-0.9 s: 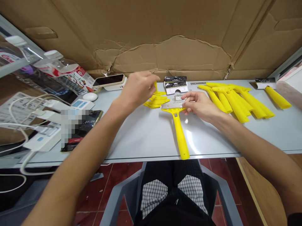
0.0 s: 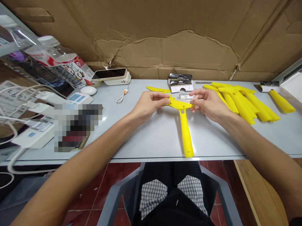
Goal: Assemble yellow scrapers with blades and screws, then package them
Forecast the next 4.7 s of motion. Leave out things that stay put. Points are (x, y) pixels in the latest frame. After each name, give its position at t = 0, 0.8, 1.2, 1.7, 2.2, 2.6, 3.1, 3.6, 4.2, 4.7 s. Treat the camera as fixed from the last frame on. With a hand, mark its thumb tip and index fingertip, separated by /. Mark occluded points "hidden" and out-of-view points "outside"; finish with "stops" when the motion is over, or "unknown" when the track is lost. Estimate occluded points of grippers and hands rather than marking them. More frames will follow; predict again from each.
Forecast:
yellow scraper handle: (185, 131) (185, 131) (181, 129) (179, 126) (181, 126) (180, 130) (180, 131) (180, 131) (182, 132) (183, 133)
yellow blade clamp plate: (179, 104) (180, 106) (180, 103) (180, 103) (169, 97) (178, 100) (177, 97) (181, 102) (179, 106) (178, 106)
left hand: (172, 101)/(170, 99) (176, 101)/(172, 99) (176, 96)/(172, 99) (180, 103)/(175, 95) (173, 97)/(168, 96) (179, 96)/(175, 98) (180, 93)/(174, 97) (185, 100)/(180, 103) (179, 104)/(179, 105) (179, 101)/(175, 99)

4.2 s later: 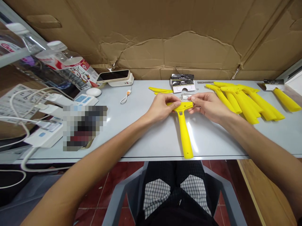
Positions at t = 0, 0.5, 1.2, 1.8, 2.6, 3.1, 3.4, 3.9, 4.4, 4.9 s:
left hand: (181, 103)/(181, 104) (182, 101)/(177, 99) (175, 101)/(176, 102) (177, 102)/(177, 105) (178, 105)/(180, 107) (175, 104)/(177, 108) stops
right hand: (188, 98)/(189, 100) (185, 105)/(189, 100) (188, 102)/(190, 98) (186, 102)/(188, 100) (185, 105)/(188, 101) (186, 106)/(189, 102) (186, 106)/(189, 101) (204, 86)/(204, 91) (208, 104)/(204, 107) (208, 106)/(206, 108)

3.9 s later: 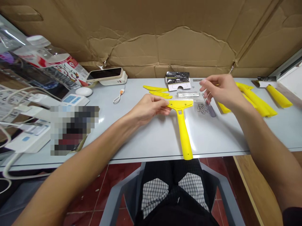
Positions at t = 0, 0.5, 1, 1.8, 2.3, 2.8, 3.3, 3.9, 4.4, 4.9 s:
right hand: (200, 83)/(200, 89) (204, 102)/(200, 105) (204, 104)/(202, 106) (204, 104)/(203, 107) unknown

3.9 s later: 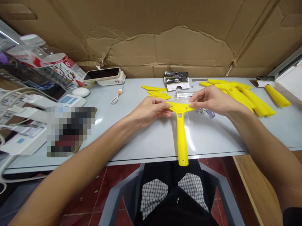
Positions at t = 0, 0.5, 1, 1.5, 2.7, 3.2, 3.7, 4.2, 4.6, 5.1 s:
yellow scraper handle: (182, 136) (180, 136) (180, 136) (179, 138) (186, 142) (185, 141) (184, 138) (181, 134) (169, 128) (165, 126)
metal scraper blade: (180, 102) (180, 102) (181, 102) (181, 104) hidden hidden (182, 104) (182, 99) (181, 97) (180, 94)
left hand: (172, 105)/(173, 108) (171, 105)/(172, 108) (171, 105)/(171, 108) (171, 106)/(171, 110) (178, 110)/(177, 115) (177, 110)/(175, 114) (175, 107)/(176, 111) (175, 103)/(172, 101) (181, 116)/(176, 98) (181, 115)/(183, 107)
right hand: (185, 108)/(190, 108) (187, 107)/(190, 108) (204, 103)/(202, 105) unknown

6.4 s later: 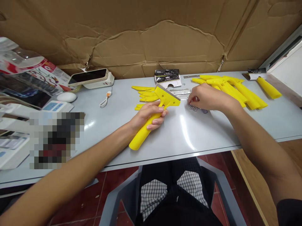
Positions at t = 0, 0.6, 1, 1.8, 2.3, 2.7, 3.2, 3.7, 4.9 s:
metal scraper blade: (168, 92) (169, 92) (165, 90) (166, 90) (165, 91) (163, 88) (161, 88) stops
yellow blade clamp plate: (167, 96) (167, 96) (164, 95) (165, 96) (164, 96) (162, 93) (160, 93) stops
small silver screw: hidden (187, 96) (175, 102) (174, 102) (174, 103) (170, 98) (169, 98) stops
clear purple-handled screwdriver: (204, 110) (204, 110) (204, 110) (204, 110) (204, 110) (204, 110) (201, 102) (191, 95) (191, 94)
left hand: (167, 109)/(160, 110) (166, 109)/(160, 109) (165, 108)/(159, 108) (166, 109)/(160, 109) (166, 111)/(159, 112) (162, 107)/(155, 105) (157, 108)/(156, 103) (160, 107)/(155, 105) (161, 108)/(156, 105)
right hand: (193, 104)/(190, 106) (189, 96)/(188, 100) (176, 101)/(178, 105) (176, 102)/(178, 104) (172, 103)/(177, 102) (194, 97)/(197, 95) (197, 103)/(199, 100) (190, 101)/(187, 99) (188, 99)/(186, 100)

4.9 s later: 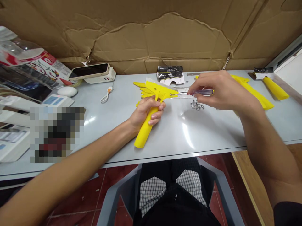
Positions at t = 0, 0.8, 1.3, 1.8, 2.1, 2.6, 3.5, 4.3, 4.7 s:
clear purple-handled screwdriver: (196, 92) (194, 92) (193, 92) (193, 89) (193, 87) (192, 86) (191, 88) (192, 85) (192, 88)
right hand: (192, 97)/(189, 99) (194, 94)/(186, 95) (190, 91)/(188, 95) (186, 90)/(186, 90) (193, 89)/(193, 85) (197, 90)/(192, 84) (194, 88)/(194, 88) (195, 87)/(194, 84) (195, 90)/(195, 87)

